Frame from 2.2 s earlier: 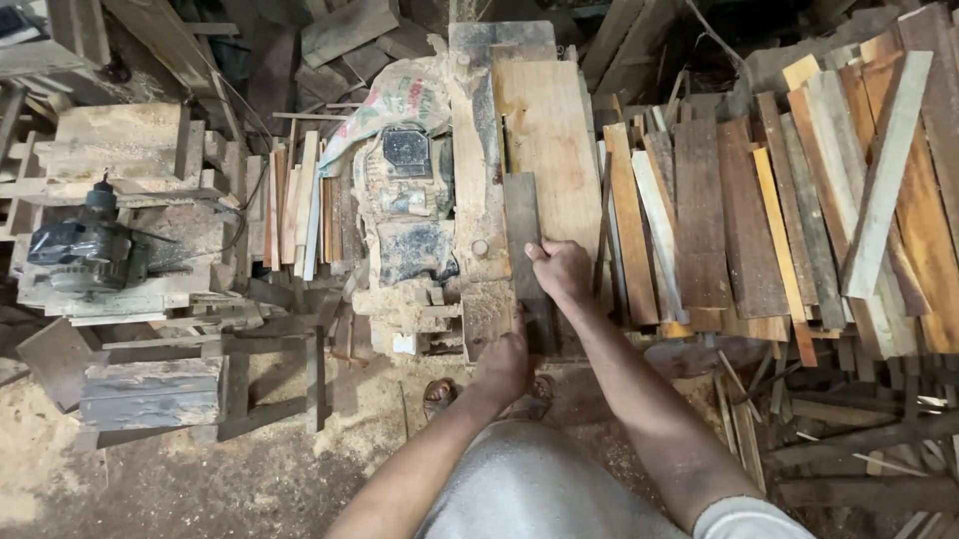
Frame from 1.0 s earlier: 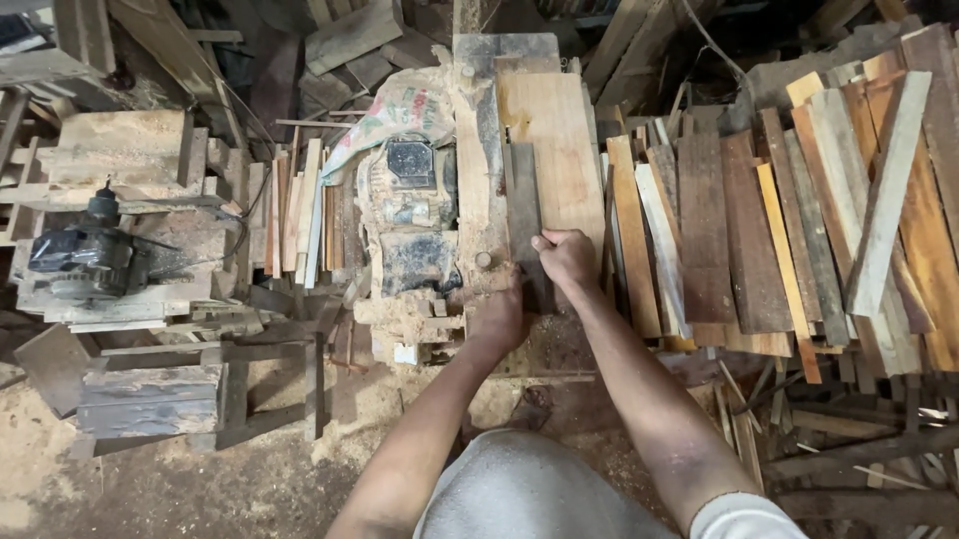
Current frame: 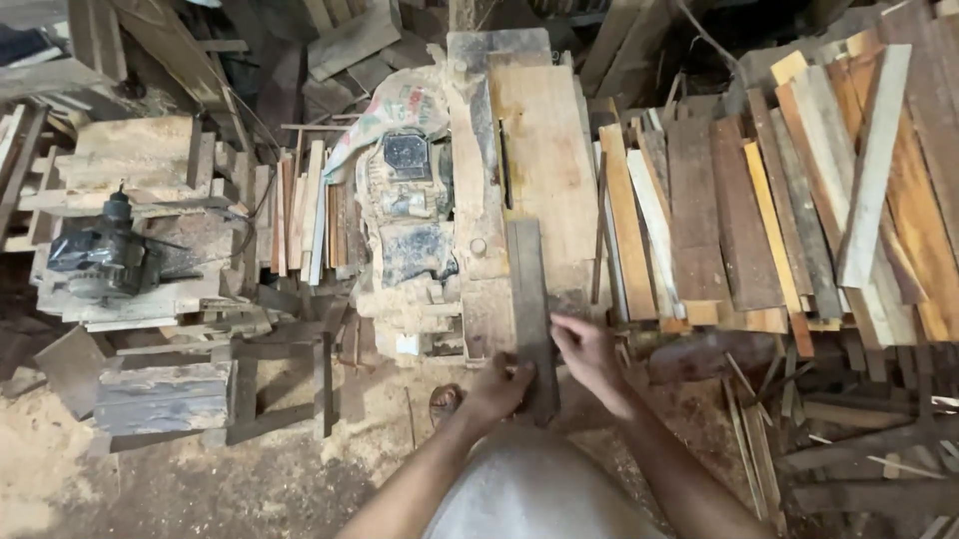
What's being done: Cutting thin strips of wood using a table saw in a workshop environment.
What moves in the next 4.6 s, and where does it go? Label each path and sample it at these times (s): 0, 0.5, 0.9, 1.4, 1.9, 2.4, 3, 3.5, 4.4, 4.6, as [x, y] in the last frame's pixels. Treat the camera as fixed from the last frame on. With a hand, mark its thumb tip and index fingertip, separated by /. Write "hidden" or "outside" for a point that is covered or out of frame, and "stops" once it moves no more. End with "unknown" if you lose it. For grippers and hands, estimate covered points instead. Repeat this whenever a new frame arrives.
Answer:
wooden board being cut into strips: [532, 314] [561, 281] [527, 304] [524, 283] [520, 266] [519, 239] [516, 211] [515, 186] [616, 281] [622, 275]
thin dark-edged wood offcut: hidden hidden hidden hidden hidden hidden hidden hidden [560, 249] [594, 228]
left hand: [528, 360]/[519, 360] [546, 370]/[533, 345] [542, 395]/[511, 357] [536, 392]/[516, 336] [525, 368]/[511, 319] [516, 340]/[512, 291] [519, 304]/[511, 259] [514, 273]/[506, 233] [587, 318]/[565, 304] [598, 301]/[585, 288]
right hand: [552, 323]/[551, 306] [571, 279]/[568, 272] [521, 280]/[533, 273] [523, 259]/[534, 254] [520, 243]/[531, 238] [522, 273]/[536, 260] [520, 241]/[533, 230] [516, 215]/[529, 206] [619, 302]/[631, 294] [628, 293]/[635, 282]

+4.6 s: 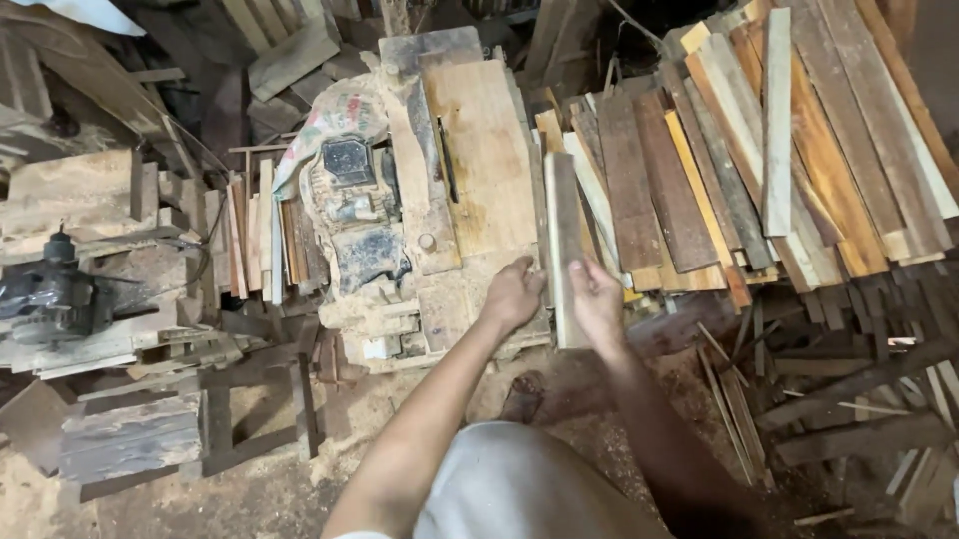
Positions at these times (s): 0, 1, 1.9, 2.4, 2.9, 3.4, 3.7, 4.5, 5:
wooden board being cut into strips: [565, 249] [470, 267] [463, 231] [456, 214] [452, 191] [464, 263] [480, 330] [471, 291] [467, 280]
left hand: [546, 277]/[535, 268] [495, 369]/[468, 315] [478, 326]/[465, 280] [477, 303]/[461, 263] [466, 271]/[454, 234] [490, 316]/[471, 308] [479, 374]/[485, 387] [501, 377]/[471, 350] [490, 385]/[466, 327]
right hand: [571, 265]/[580, 254] [476, 256]/[477, 249] [477, 260]/[480, 250] [472, 241]/[472, 231] [469, 215]/[471, 206] [479, 285]/[481, 286] [507, 347]/[489, 319] [465, 275]/[471, 281] [465, 257]/[468, 254]

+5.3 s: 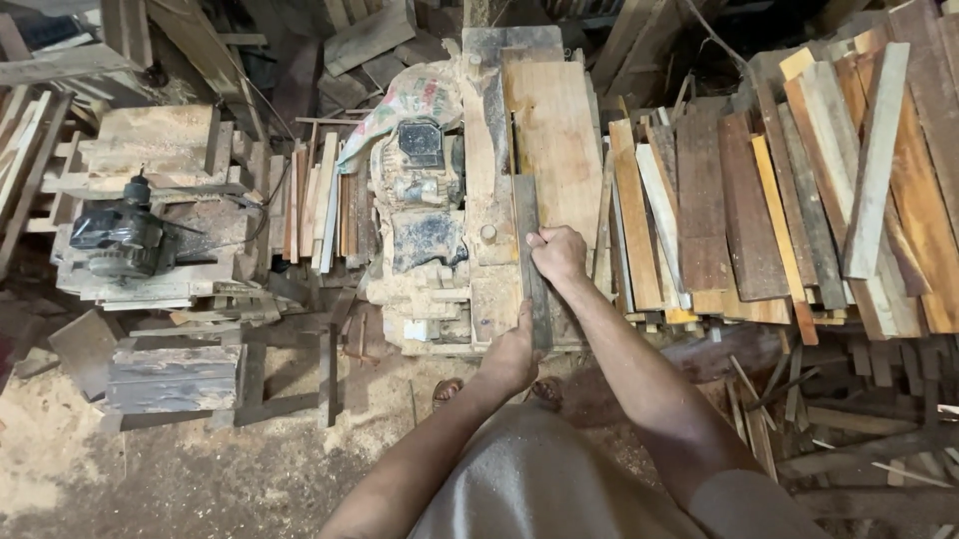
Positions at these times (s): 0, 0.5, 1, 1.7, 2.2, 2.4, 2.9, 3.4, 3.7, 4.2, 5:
wooden board being cut into strips: [530, 260] [528, 237] [527, 214] [525, 188] [528, 218] [537, 282] [626, 258] [542, 278] [529, 279] [527, 260] [522, 231]
left hand: [544, 363]/[528, 307] [543, 337]/[529, 288] [544, 314]/[530, 266] [535, 272]/[525, 226] [552, 292]/[534, 267] [551, 346]/[534, 328] [609, 296]/[587, 279] [547, 354]/[547, 350] [557, 378]/[528, 326] [543, 359]/[528, 305] [532, 321]/[523, 274]
right hand: [528, 240]/[530, 239] [526, 258]/[535, 253] [528, 242]/[538, 235] [528, 211]/[536, 206] [528, 244]/[538, 247] [534, 303]/[552, 307] [611, 282]/[632, 270] [533, 288]/[544, 286] [523, 263]/[528, 256] [523, 247]/[526, 239] [525, 259]/[528, 255]

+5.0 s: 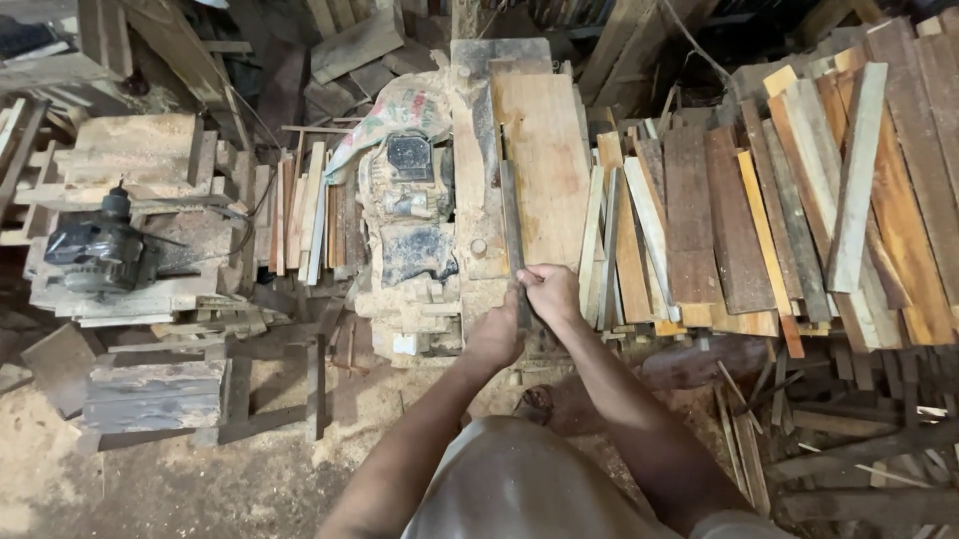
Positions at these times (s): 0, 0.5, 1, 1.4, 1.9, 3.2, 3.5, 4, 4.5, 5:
wooden board being cut into strips: [514, 244] [510, 218] [507, 200] [512, 239] [550, 324] [519, 278] [517, 265] [513, 242] [509, 218] [508, 199]
left hand: [525, 336]/[515, 289] [524, 311]/[516, 266] [523, 285]/[513, 245] [535, 311]/[517, 287] [519, 336]/[526, 343] [537, 381]/[522, 324] [524, 370]/[518, 314] [526, 342]/[518, 292] [521, 312]/[516, 266] [517, 283]/[516, 244]
right hand: [517, 272]/[520, 267] [516, 250]/[516, 247] [512, 228]/[514, 226] [523, 267]/[522, 270] [541, 320]/[534, 310] [515, 261]/[520, 257] [516, 252]/[520, 248] [517, 273]/[521, 270] [518, 249]/[518, 249] [513, 230]/[515, 229]

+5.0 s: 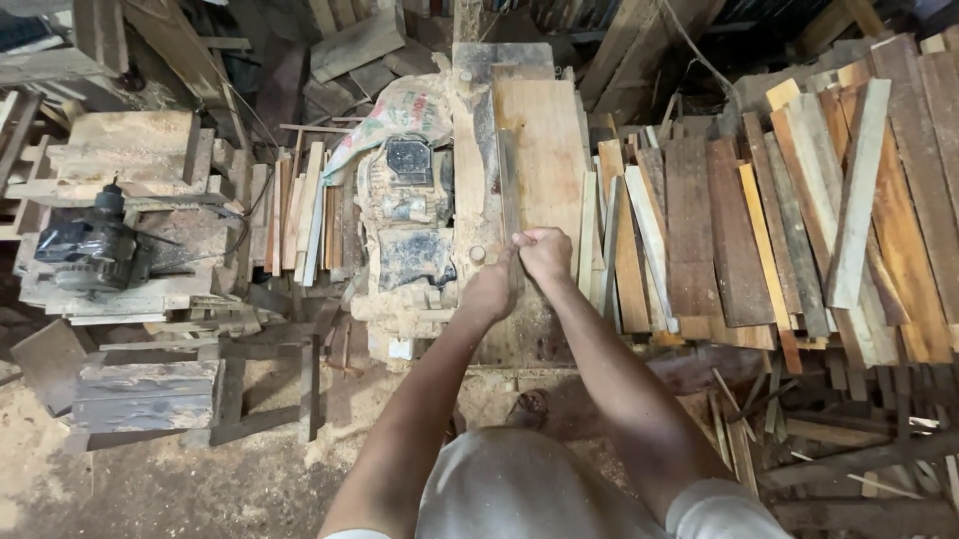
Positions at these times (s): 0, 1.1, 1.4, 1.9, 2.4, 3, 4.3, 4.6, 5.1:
wooden board being cut into strips: [509, 207] [520, 303] [524, 306] [517, 299] [513, 276] [511, 250] [532, 352] [545, 292] [516, 303]
pale wood strip with grey edge: hidden [640, 225] [620, 228] stops
left hand: [518, 292]/[517, 252] [535, 362]/[526, 360] [527, 362]/[527, 358] [539, 401]/[516, 344] [525, 374]/[513, 320] [523, 344]/[511, 295] [530, 380]/[536, 397] [532, 370]/[536, 357] [536, 416]/[520, 354]
right hand: [514, 238]/[515, 236] [610, 280]/[625, 269] [518, 295]/[527, 280] [513, 284]/[516, 275] [508, 270]/[513, 262] [512, 277]/[515, 271] [539, 350]/[530, 332] [539, 279]/[534, 286] [511, 279]/[514, 272]

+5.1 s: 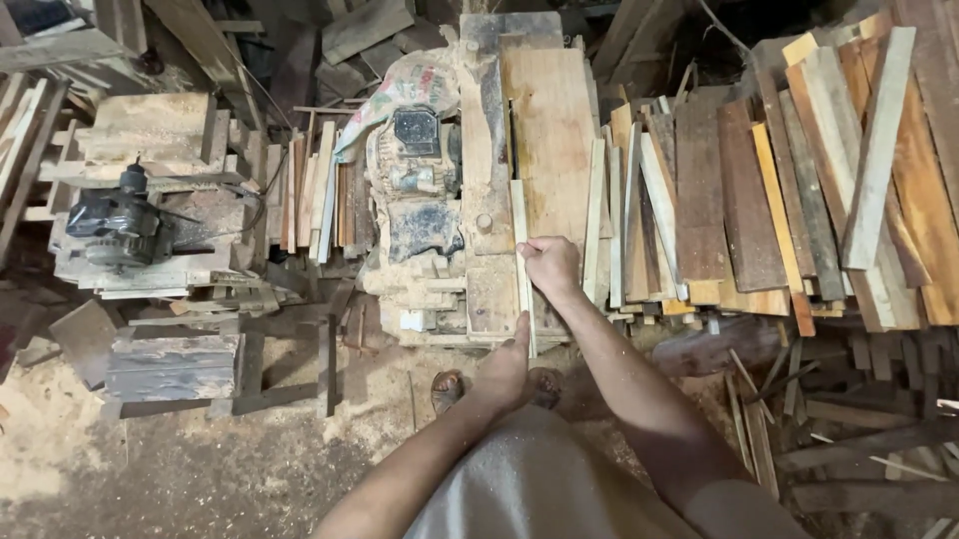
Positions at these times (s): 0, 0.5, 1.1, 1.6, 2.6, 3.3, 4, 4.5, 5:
wooden board being cut into strips: [523, 266] [519, 242] [518, 217] [514, 194] [523, 246] [587, 234] stops
pale wood strip: [593, 219] [593, 219] [593, 219] [593, 219] [593, 219] [593, 219] [593, 219] [600, 220] [567, 251]
thin pale wood strip: hidden hidden hidden hidden [531, 243] [640, 218] stops
left hand: [542, 374]/[526, 315] [536, 341]/[521, 295] [527, 307]/[517, 262] [528, 282]/[517, 238] [549, 311]/[530, 317] [594, 284]/[588, 281] [491, 281]/[536, 291] [535, 315]/[540, 317] [555, 330]/[547, 314]
right hand: [519, 247]/[523, 241] [516, 235]/[519, 228] [521, 253]/[522, 249] [519, 232]/[519, 229] [532, 297]/[537, 302] [558, 291]/[554, 273] [504, 343]/[508, 306] [583, 261]/[601, 257] [557, 287]/[561, 292]

